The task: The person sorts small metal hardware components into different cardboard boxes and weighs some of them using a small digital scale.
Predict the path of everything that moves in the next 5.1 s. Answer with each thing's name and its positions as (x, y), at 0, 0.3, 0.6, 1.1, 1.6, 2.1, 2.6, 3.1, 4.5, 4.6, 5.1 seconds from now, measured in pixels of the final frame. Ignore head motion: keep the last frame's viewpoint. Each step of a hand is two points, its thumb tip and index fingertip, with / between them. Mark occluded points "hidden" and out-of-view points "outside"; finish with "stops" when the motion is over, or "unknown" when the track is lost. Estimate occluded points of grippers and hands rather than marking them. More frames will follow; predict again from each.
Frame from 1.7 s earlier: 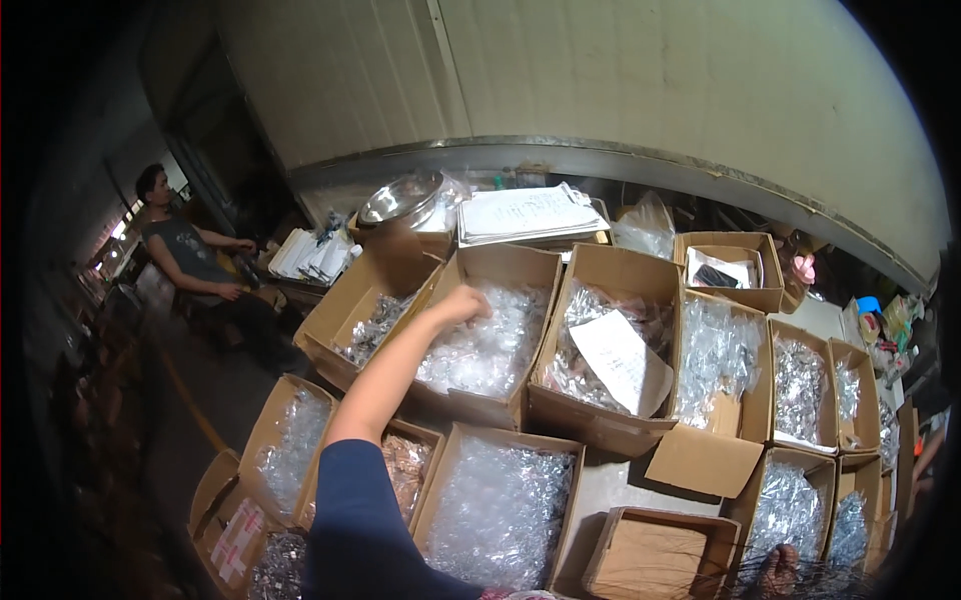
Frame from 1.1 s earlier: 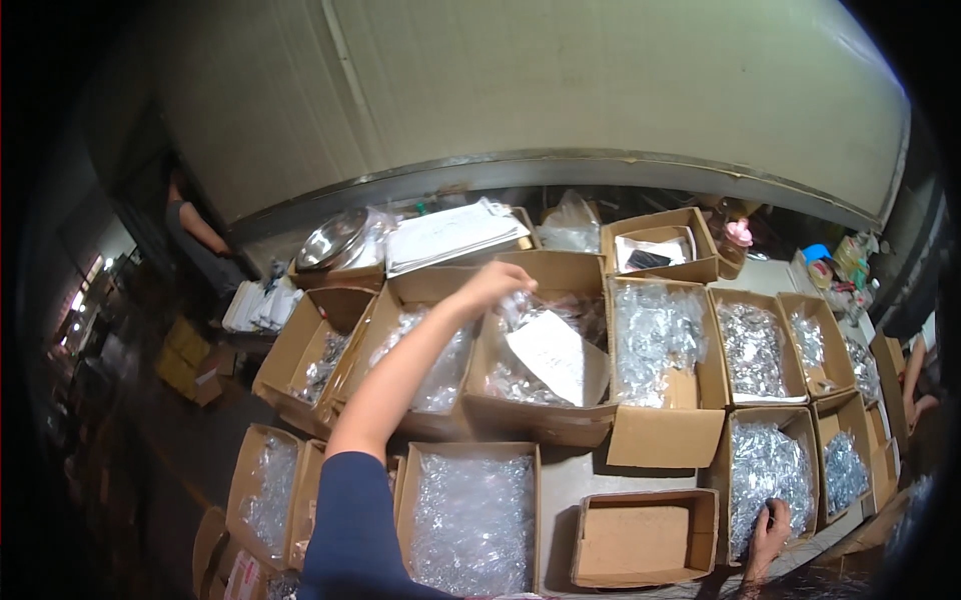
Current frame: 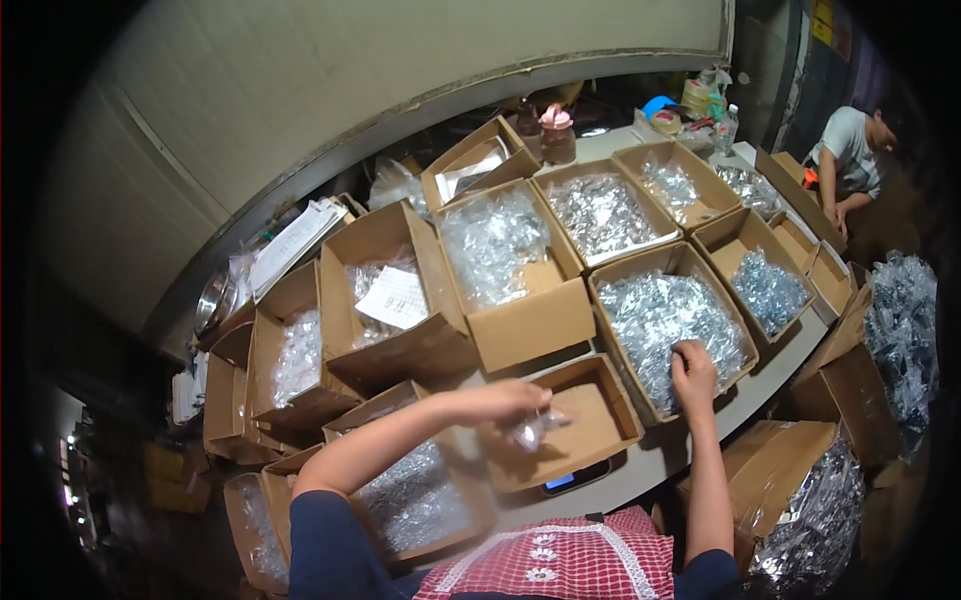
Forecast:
bunch of small clear hardware packets: (535, 427) (577, 439) (577, 439) (577, 439) (577, 439) (577, 439) (577, 439) (577, 439) hidden hidden hidden
small clear packets of silver fittings: hidden hidden (513, 244) (533, 194) (568, 201) (560, 424) (553, 435) (553, 435) hidden hidden hidden
small clear packets of screws: hidden hidden hidden hidden hidden (688, 205) (693, 197) (712, 290) (582, 365) (547, 431) (547, 431)
left hand: (548, 393)/(551, 402) (549, 285)/(547, 281) (542, 261)/(528, 254) (541, 198)/(540, 192) (564, 196)/(564, 202) (590, 393)/(582, 407) (529, 368)/(529, 367) (549, 374)/(545, 365) (401, 456)/(389, 445) (399, 442)/(383, 432) (356, 436)/(355, 437)
right hand: (680, 355)/(678, 351) (676, 362)/(675, 356) (674, 366)/(671, 358) (669, 374)/(662, 367) (670, 378)/(662, 368) (695, 213)/(690, 208) (704, 194)/(703, 192) (715, 282)/(714, 283) (616, 320)/(607, 323) (612, 334)/(606, 336) (680, 346)/(676, 347)

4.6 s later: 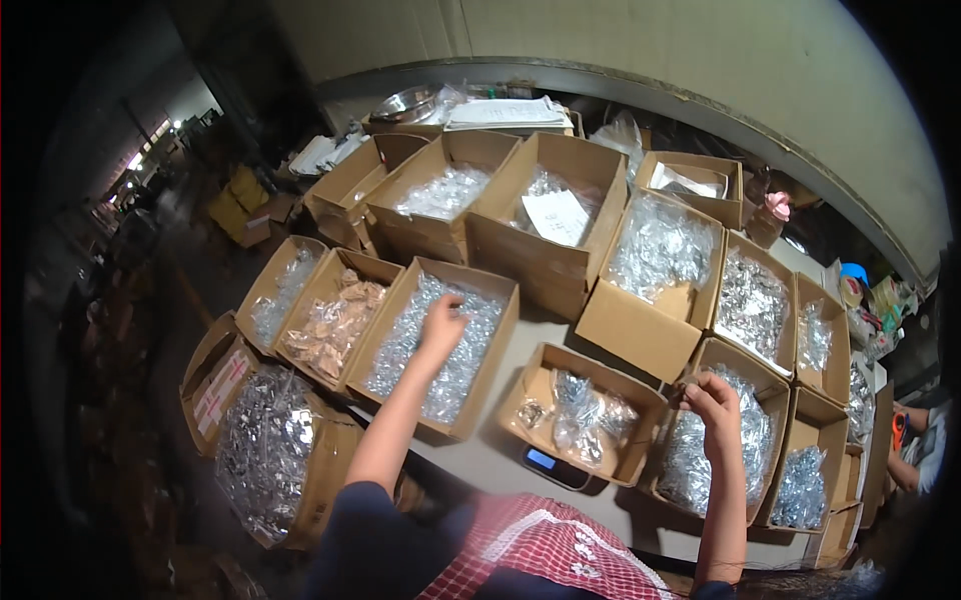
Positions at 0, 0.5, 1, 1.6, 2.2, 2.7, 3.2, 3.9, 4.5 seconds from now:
large zip bag of metal brackets: hidden hidden hidden hidden hidden hidden hidden (259, 440) (281, 465)
packets of wooden dowels and screws: hidden (451, 293) (411, 298) (305, 281) (297, 289) (519, 339) (631, 409) hidden hidden
left hand: (468, 318)/(463, 301) (443, 285)/(440, 285) (400, 301)/(395, 288) (304, 283)/(306, 275) (278, 271)/(291, 266) (492, 316)/(507, 323) (416, 425)/(426, 418) (246, 437)/(253, 426) (255, 468)/(250, 466)
right hand: (695, 390)/(689, 388) (720, 456)/(716, 454) (739, 461)/(738, 459) (769, 470)/(773, 465) (749, 461)/(753, 454) (718, 446)/(721, 438) (724, 444)/(730, 431) (333, 436)/(327, 426) (264, 433)/(266, 428)

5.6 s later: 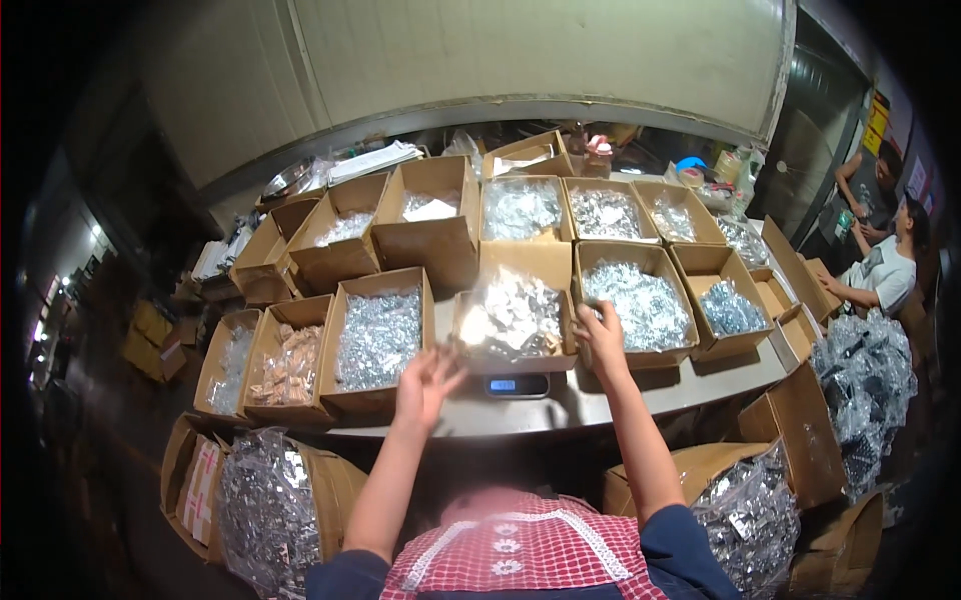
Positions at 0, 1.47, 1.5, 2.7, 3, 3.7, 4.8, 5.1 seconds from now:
shallow brown cardboard tray: (515, 333) (515, 333) (515, 333) (520, 330) (516, 348) (720, 248) (796, 265) (803, 245)
large zip bag of metal brackets: (510, 312) (521, 335) (521, 335) (521, 335) (515, 359) (714, 250) (769, 279) (769, 279)
left hand: (433, 355)/(441, 351) (466, 435)/(474, 424) (465, 435)/(473, 424) (469, 365)/(472, 368) (446, 387)/(456, 389) (531, 241)/(525, 239) (484, 257)/(474, 257) (473, 273)/(463, 270)
right hand: (589, 310)/(586, 307) (655, 402)/(667, 394) (655, 401)/(668, 392) (662, 398)/(678, 389) (624, 382)/(614, 389) (774, 300)/(754, 289) (790, 278)/(817, 258) (801, 263)/(825, 241)

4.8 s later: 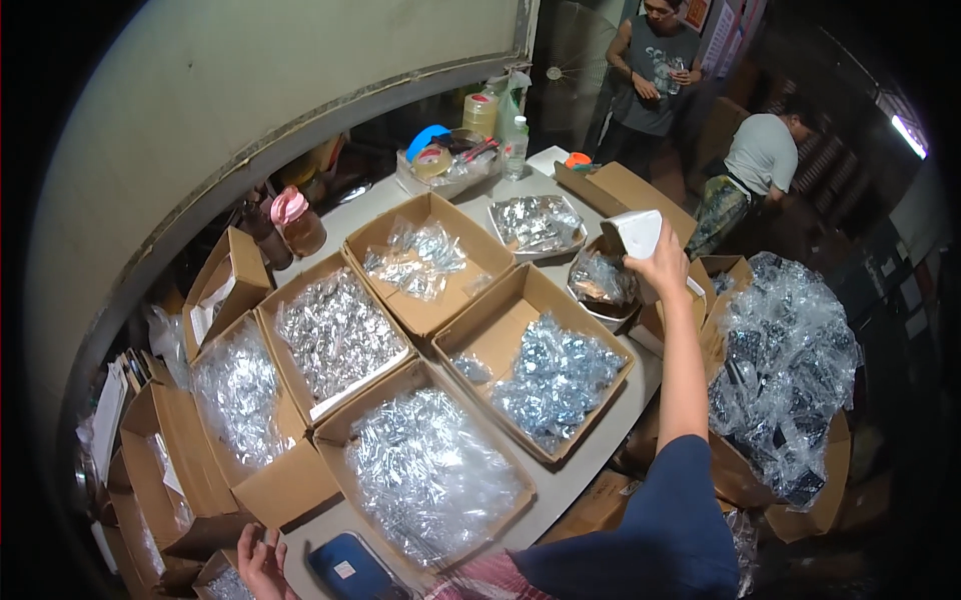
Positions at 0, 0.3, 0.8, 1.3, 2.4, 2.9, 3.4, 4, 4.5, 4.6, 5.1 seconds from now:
shallow brown cardboard tray: (637, 247) (644, 220) (623, 251) (328, 560) (341, 562) stops
bunch of small clear hardware packets: hidden hidden hidden hidden (144, 565) (163, 508) (143, 452) (152, 449) (166, 514) (240, 558) (336, 585)
left hand: (249, 539)/(242, 524) (256, 559)/(247, 542) (276, 579)/(268, 563) outside (140, 562)/(141, 560) (163, 506)/(155, 491) (142, 436)/(145, 434) (150, 424)/(156, 424) (162, 487)/(170, 498) (239, 546)/(246, 550) (280, 395)/(283, 398)
right hand: (631, 263)/(666, 217) (644, 242)/(677, 195) (681, 278)/(712, 232) (355, 542)/(357, 495) (391, 529)/(384, 500) (513, 489)/(519, 465) (505, 492)/(509, 474) (479, 506)/(481, 491) (473, 507)/(470, 494) (470, 511)/(466, 497) (494, 480)/(485, 464)

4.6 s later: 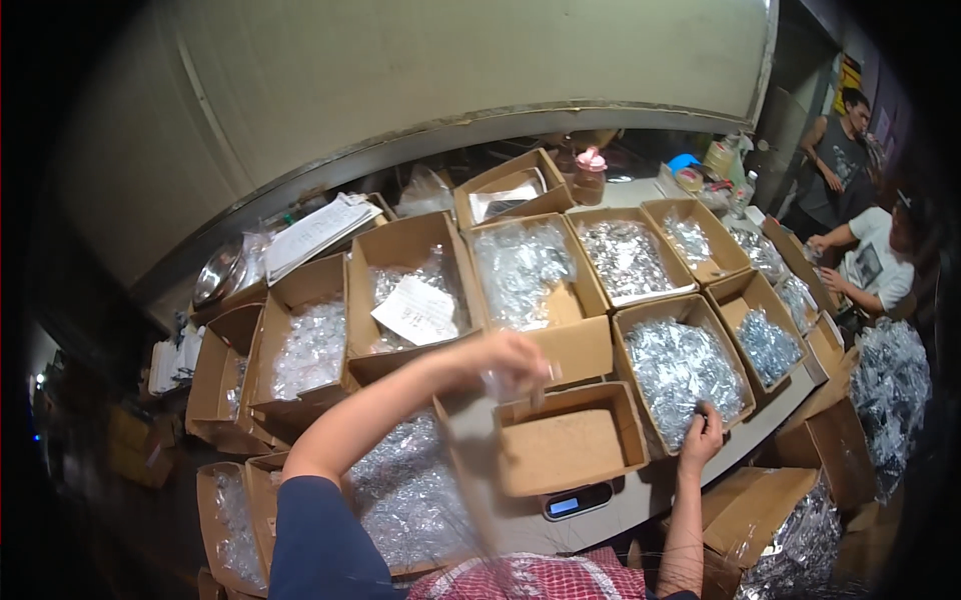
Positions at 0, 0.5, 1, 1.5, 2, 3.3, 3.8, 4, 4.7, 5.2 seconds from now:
bunch of small clear hardware packets: (518, 382) (580, 450) (580, 450) (580, 450) (580, 450) (580, 450) (580, 450) (580, 450) hidden hidden
small clear packets of silver fittings: hidden (539, 285) (528, 251) (593, 268) (672, 257) (516, 471) (524, 469) (524, 469) hidden hidden
small clear packets of screws: hidden hidden hidden hidden hidden (718, 313) (673, 331) (686, 333) (565, 444) (555, 453)
packets of wooden dowels and screws: hidden hidden hidden hidden hidden hidden hidden hidden (400, 441) (284, 482)
left hand: (534, 365)/(527, 377) (559, 286)/(552, 292) (554, 238)/(552, 238) (617, 256)/(616, 257) (699, 245)/(687, 244) (564, 443)/(552, 404) (514, 465)/(505, 446) (422, 533)/(418, 520) (408, 442)/(405, 443) (298, 476)/(285, 478)
right hand: (701, 416)/(701, 406) (730, 391)/(728, 376) (714, 403)/(711, 393) (710, 407)/(711, 393) (708, 405)/(711, 395) (733, 297)/(727, 290) (669, 320)/(668, 320) (666, 305)/(667, 315) (549, 419)/(541, 412) (468, 463)/(459, 437)

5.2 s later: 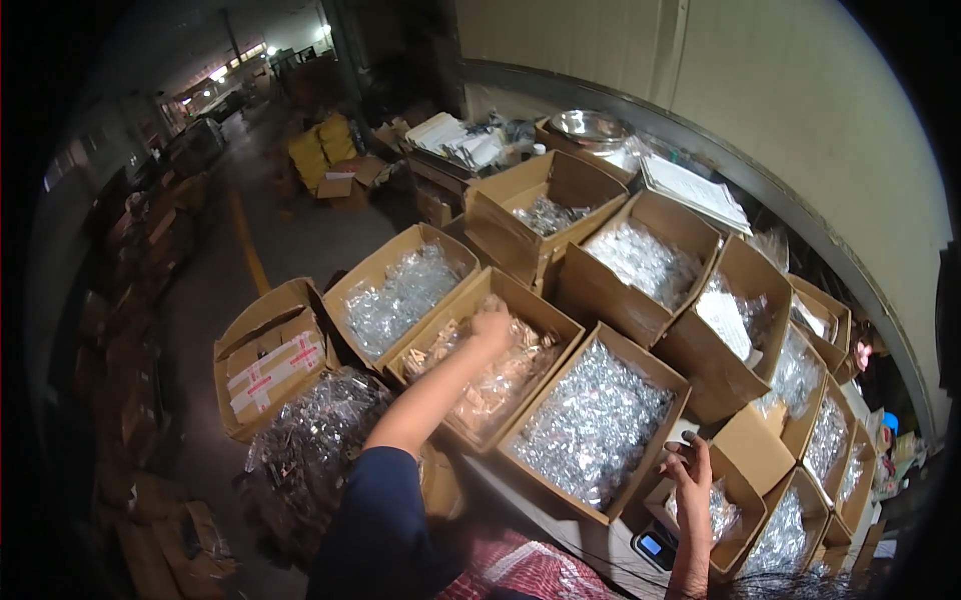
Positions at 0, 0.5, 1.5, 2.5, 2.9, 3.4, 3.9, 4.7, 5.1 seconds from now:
large zip bag of metal brackets: hidden hidden hidden (343, 437) (336, 453) (356, 475) (514, 531) (714, 510) (714, 510)
packets of wooden dowels and screws: (493, 312) (404, 275) (635, 445) hidden hidden hidden hidden hidden hidden
left hand: (510, 321)/(497, 311) (414, 254)/(417, 253) (682, 406)/(652, 429) (358, 460)/(347, 414) (251, 455)/(278, 448) (281, 475)/(318, 474) (465, 544)/(501, 545) (626, 529)/(639, 529) (576, 548)/(585, 538)
right hand: (672, 459)/(683, 437) (696, 467)/(704, 451) (717, 551)/(717, 539) (619, 564)/(626, 544) (425, 429)/(456, 412) (393, 453)/(396, 446) (579, 583)/(594, 568) outside outside

